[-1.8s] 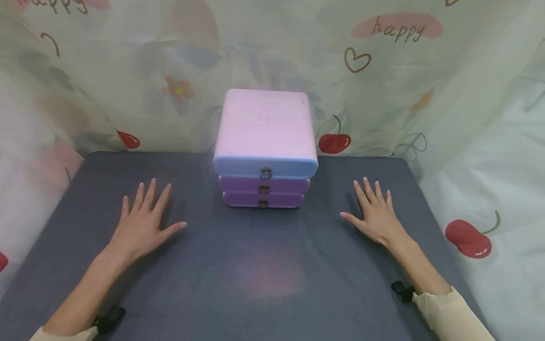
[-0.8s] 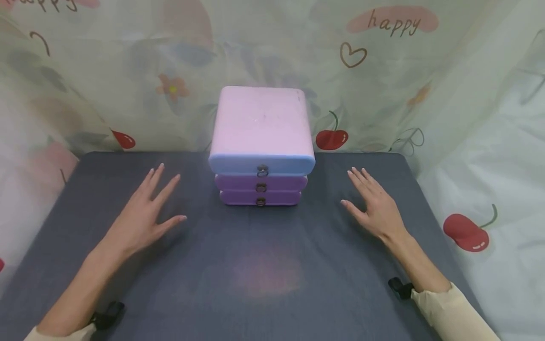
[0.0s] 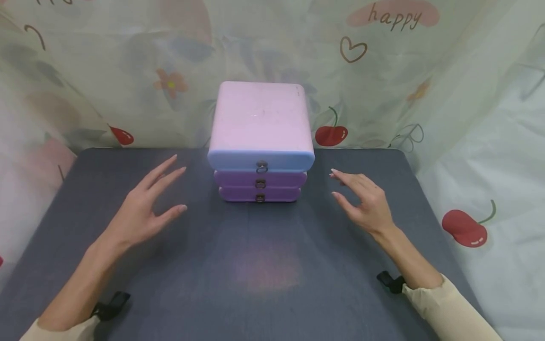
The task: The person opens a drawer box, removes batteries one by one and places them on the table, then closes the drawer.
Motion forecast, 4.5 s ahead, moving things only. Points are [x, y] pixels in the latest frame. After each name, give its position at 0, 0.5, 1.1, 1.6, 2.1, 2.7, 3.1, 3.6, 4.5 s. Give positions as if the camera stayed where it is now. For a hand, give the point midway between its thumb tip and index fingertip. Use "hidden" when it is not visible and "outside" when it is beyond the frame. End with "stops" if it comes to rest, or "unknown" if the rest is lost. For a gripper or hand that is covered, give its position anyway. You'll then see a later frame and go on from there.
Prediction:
left hand: [189, 190] [192, 183] [202, 168] [206, 155] [209, 145] [213, 138] [216, 134] stops
right hand: [332, 183] [317, 183] [298, 182] [288, 178] [277, 176] [269, 176] [260, 176] [252, 174] [256, 185]

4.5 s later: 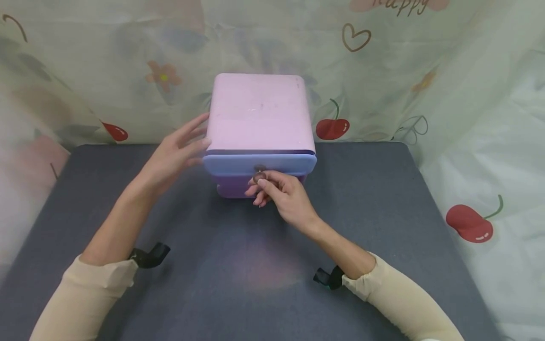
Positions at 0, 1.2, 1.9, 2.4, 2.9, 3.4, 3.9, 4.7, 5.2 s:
blue plastic drawer: [260, 165] [260, 178] [261, 185] [262, 189] stops
right hand: [254, 182] [255, 204] [257, 218] [257, 225] [257, 233] [258, 234] [261, 237] [272, 246] [270, 242]

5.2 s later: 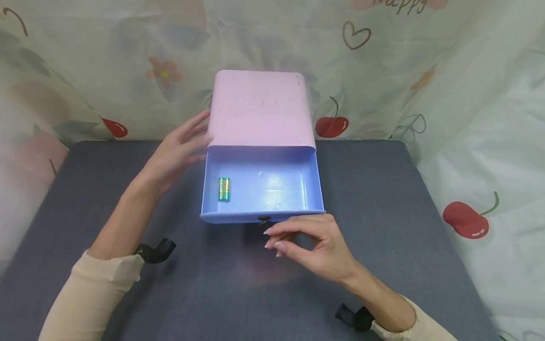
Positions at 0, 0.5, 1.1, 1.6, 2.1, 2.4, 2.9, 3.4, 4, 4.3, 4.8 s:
right hand: [272, 236] [267, 221] [258, 201] [244, 184] [240, 180] [236, 184] [233, 188] [229, 192] [230, 191] [231, 187] [234, 184]

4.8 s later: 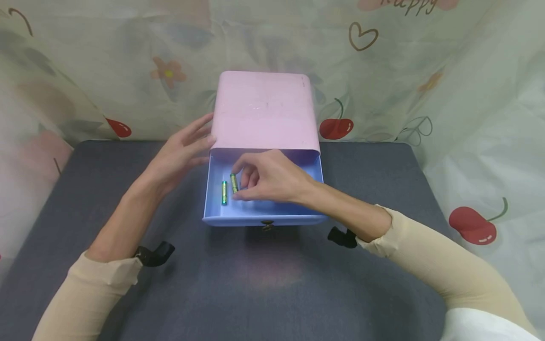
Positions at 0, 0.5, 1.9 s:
green and gold battery: [234, 184] [247, 178] [304, 169]
right hand: [236, 186] [250, 183] [304, 174]

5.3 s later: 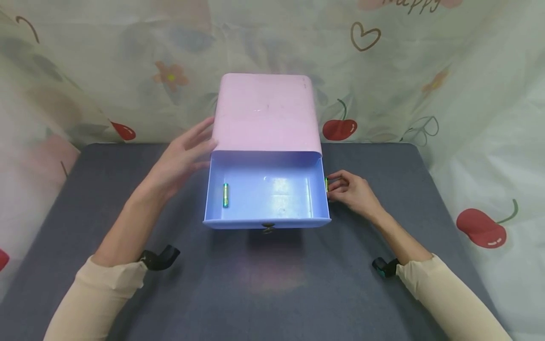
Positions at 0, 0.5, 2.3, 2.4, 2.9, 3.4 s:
right hand: [325, 186] [324, 188] [332, 178] stops

